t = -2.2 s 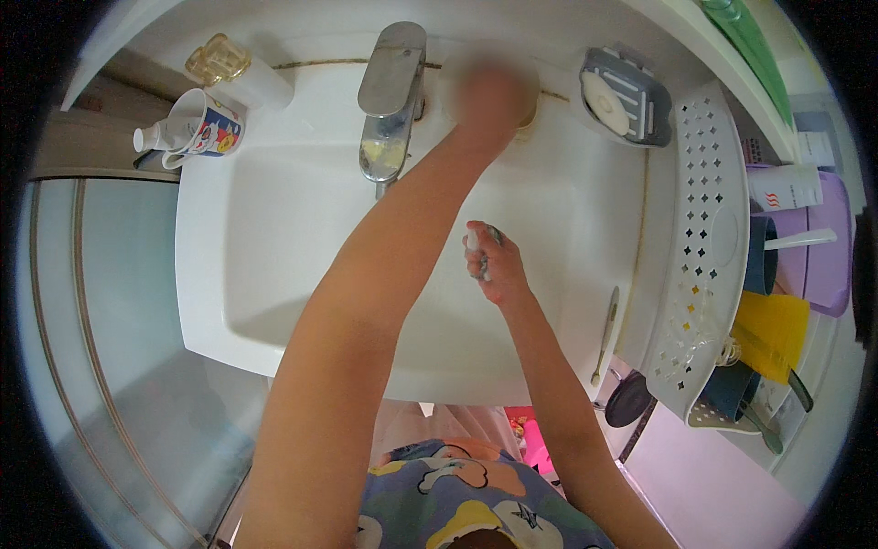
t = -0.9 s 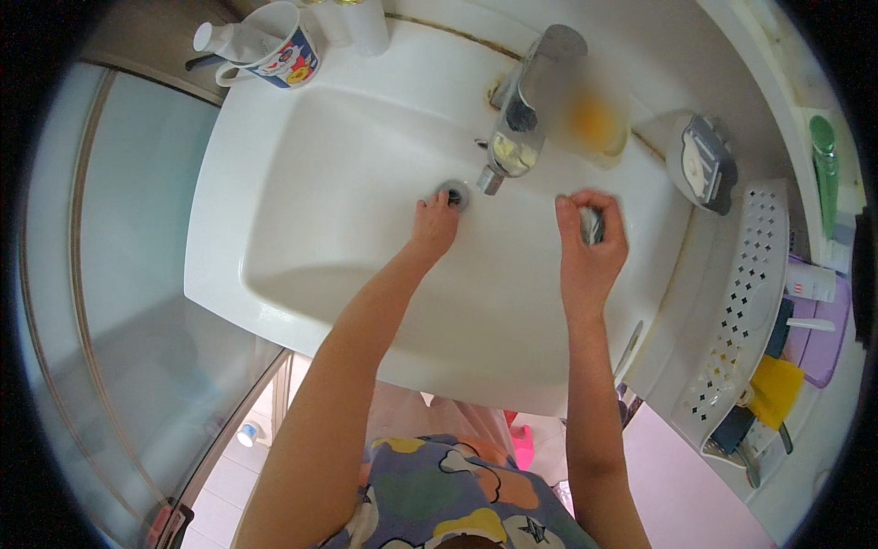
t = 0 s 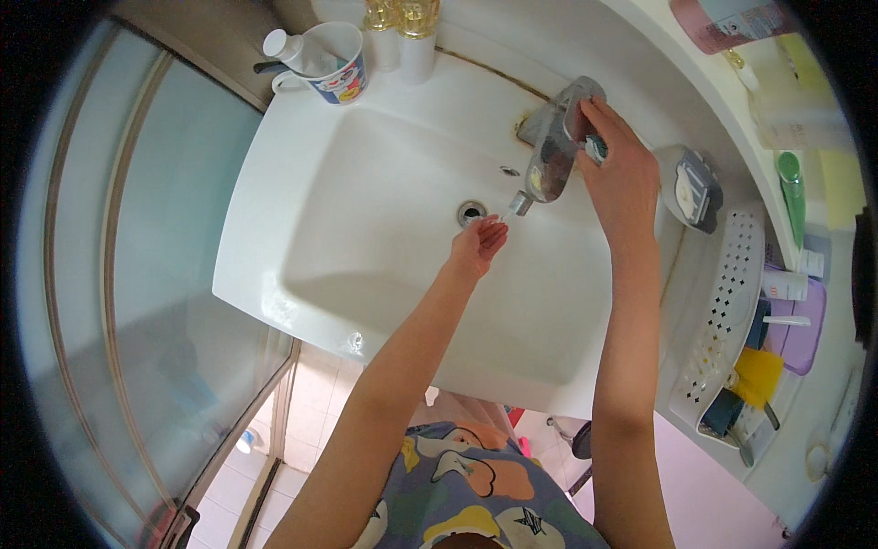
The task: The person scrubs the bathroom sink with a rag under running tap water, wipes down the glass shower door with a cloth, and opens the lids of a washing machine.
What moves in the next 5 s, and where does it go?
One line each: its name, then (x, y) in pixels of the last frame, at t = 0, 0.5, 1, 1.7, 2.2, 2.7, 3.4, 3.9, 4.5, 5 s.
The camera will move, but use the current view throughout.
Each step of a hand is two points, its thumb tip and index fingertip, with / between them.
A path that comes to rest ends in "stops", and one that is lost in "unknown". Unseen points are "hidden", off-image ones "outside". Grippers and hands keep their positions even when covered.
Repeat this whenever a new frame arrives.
green and white rag: (594, 145) (556, 235) (449, 226) (479, 227) (492, 227) (480, 222) (507, 256) (443, 182) (408, 163) (482, 255)
left hand: (478, 216)/(494, 217) (481, 203)/(496, 201) (472, 215)/(476, 214) (473, 214)/(483, 210) (492, 227)/(500, 227) (488, 124)/(487, 96) (553, 160)/(595, 136) (376, 260)/(385, 232) (327, 265)/(341, 243) (316, 265)/(329, 251)
right hand: (580, 147)/(590, 99) (521, 225)/(535, 212) (456, 225)/(455, 212) (481, 220)/(481, 213) (495, 217)/(488, 208) (509, 209)/(494, 199) (525, 241)/(517, 231) (430, 210)/(439, 184) (406, 190)/(399, 163) (504, 269)/(482, 253)

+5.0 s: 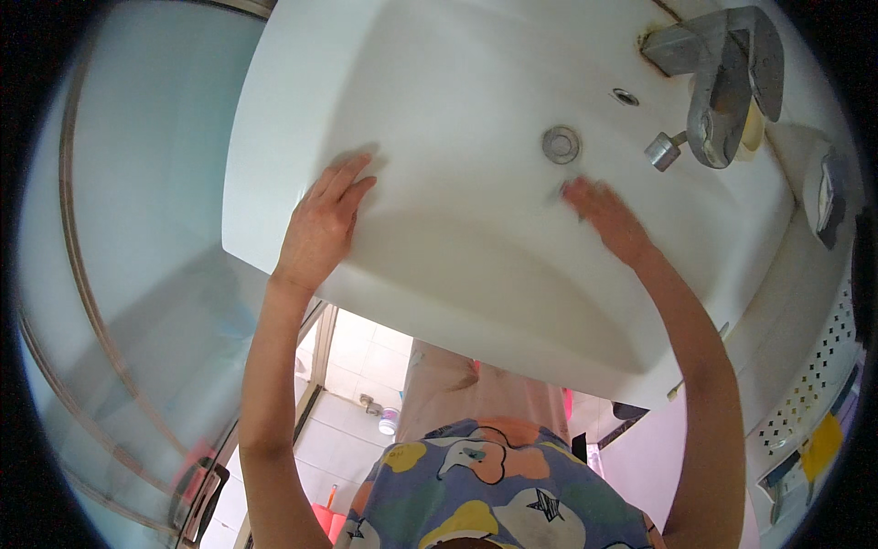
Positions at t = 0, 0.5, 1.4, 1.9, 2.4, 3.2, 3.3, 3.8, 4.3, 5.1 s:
green and white rag: (568, 192) (504, 237) (539, 227) (557, 222) (550, 222) (558, 214) (555, 224) (552, 193) (547, 160) (588, 168)
chrome faucet lever: (764, 63) (764, 63) (764, 63) (769, 39) (764, 55) (770, 63) stops
left hand: (353, 200)/(370, 180) (358, 199)/(374, 186) (364, 199)/(378, 187) (734, 97)/(791, 79) (741, 72)/(784, 53) (643, 140)/(639, 126) (640, 134)/(636, 123) (568, 149)/(580, 147) (499, 156)/(502, 146) (683, 63)/(751, 35)
right hand: (593, 213)/(568, 190) (522, 260)/(504, 239) (591, 127)/(571, 109) (565, 231)/(561, 226) (543, 163)/(549, 147) (560, 227)/(568, 202) (562, 225)/(568, 202) (563, 154)/(575, 156) (553, 152)/(565, 139) (594, 164)/(594, 158)

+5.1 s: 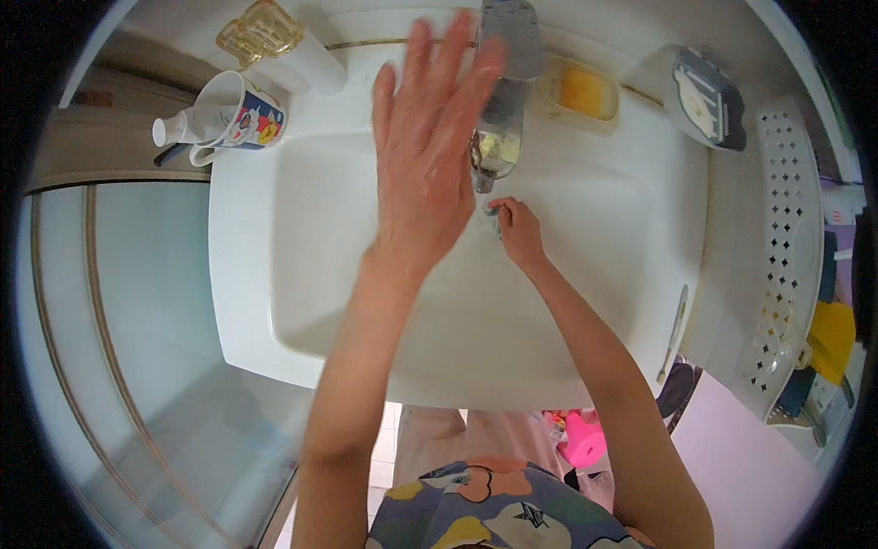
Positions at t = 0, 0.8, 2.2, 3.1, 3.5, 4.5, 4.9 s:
green and white rag: (492, 215) (367, 165) (343, 264) (495, 149) (518, 185) (442, 262) (458, 205)
left hand: (435, 119)/(455, 53) (370, 258)/(370, 220) (287, 283)/(284, 241) (289, 279)/(294, 241) (292, 284)/(297, 243) (277, 281)/(281, 245) (283, 276)/(291, 240)
right hand: (496, 210)/(496, 204) (401, 165)/(373, 159) (355, 309)/(339, 303) (530, 175)/(509, 161) (525, 220)/(520, 187) (453, 268)/(437, 264) (445, 225)/(441, 206)

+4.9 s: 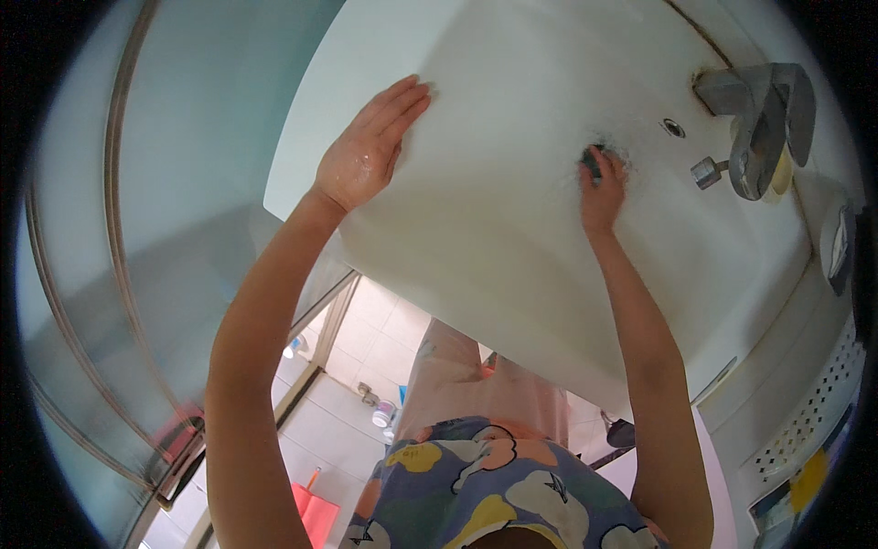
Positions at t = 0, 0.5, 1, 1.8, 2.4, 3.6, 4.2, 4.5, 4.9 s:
green and white rag: (594, 161) (450, 218) (634, 244) (734, 240) (622, 171) (615, 169) (622, 326) (602, 189) (619, 287)
left hand: (392, 132)/(430, 97) (397, 129)/(429, 103) (470, 192)/(491, 142) (568, 181)/(579, 133) (564, 178)/(575, 131) (543, 192)/(576, 171) (516, 181)/(547, 154) (521, 184)/(553, 156) (515, 175)/(547, 153)
right hand: (569, 171)/(576, 151) (450, 233)/(440, 211) (610, 247)/(615, 241) (727, 255)/(721, 228) (644, 191)/(642, 170) (616, 186)/(630, 173) (633, 358)/(626, 333) (628, 212)/(613, 186) (642, 319)/(630, 299)

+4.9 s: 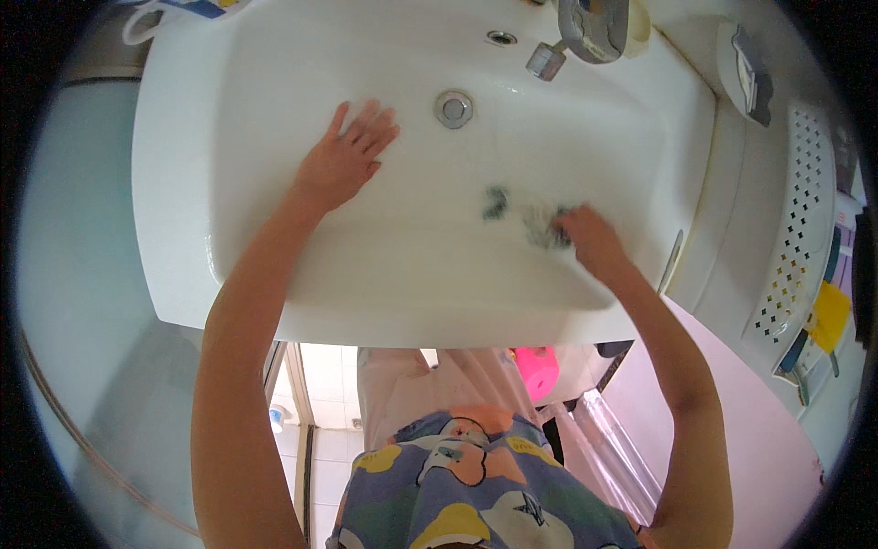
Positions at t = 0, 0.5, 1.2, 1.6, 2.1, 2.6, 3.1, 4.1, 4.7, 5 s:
green and white rag: (532, 220) (460, 117) (295, 104) (341, 41) (380, 64) (427, 29) (476, 86) (489, 128) (515, 203) (435, 75)
left hand: (375, 163)/(396, 125) (291, 195)/(308, 161) (266, 200)/(294, 162) (279, 199)/(301, 162) (283, 199)/(306, 164) (275, 192)/(294, 159) (284, 193)/(307, 160) (255, 187)/(270, 157) (262, 191)/(277, 164) (265, 188)/(279, 156)
right hand: (570, 240)/(548, 226) (508, 145)/(504, 121) (291, 113)/(289, 81) (343, 61)/(322, 41) (374, 74)/(374, 50) (450, 58)/(429, 38) (464, 113)/(459, 81) (502, 177)/(478, 145) (536, 225)/(505, 205) (443, 104)/(420, 81)

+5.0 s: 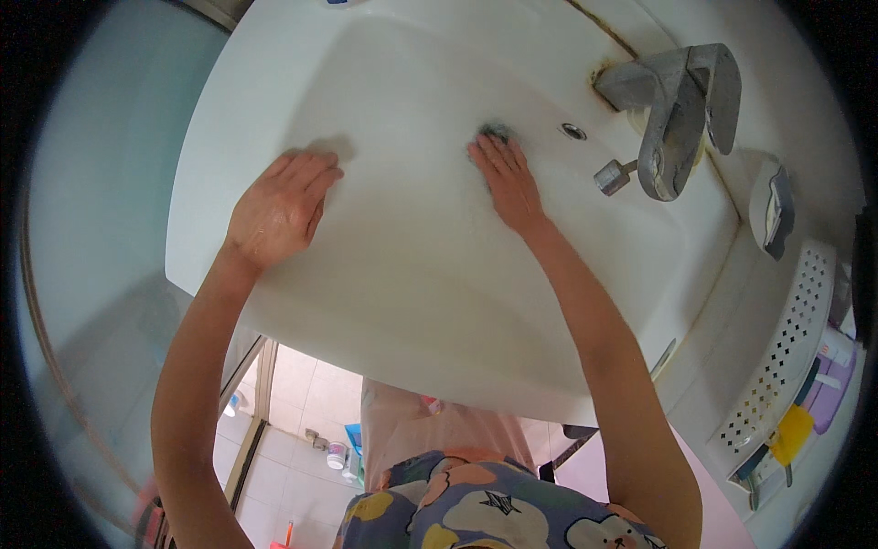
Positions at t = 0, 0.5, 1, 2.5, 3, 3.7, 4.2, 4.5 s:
green and white rag: (492, 137) (543, 152) hidden (414, 156) (580, 258) (600, 310) (440, 267) (481, 254)
left hand: (311, 196)/(335, 171) (316, 192)/(337, 172) (309, 198)/(334, 175) (360, 225)/(386, 179) (381, 225)/(404, 175) (413, 241)/(441, 195) (450, 254)/(450, 259) (491, 250)/(493, 224)
right hand: (491, 167)/(477, 139) (556, 182)/(543, 157) (576, 196)/(557, 168) (435, 180)/(406, 167) (578, 295)/(569, 269) (590, 340)/(591, 318) (444, 267)/(449, 253) (489, 232)/(487, 227)

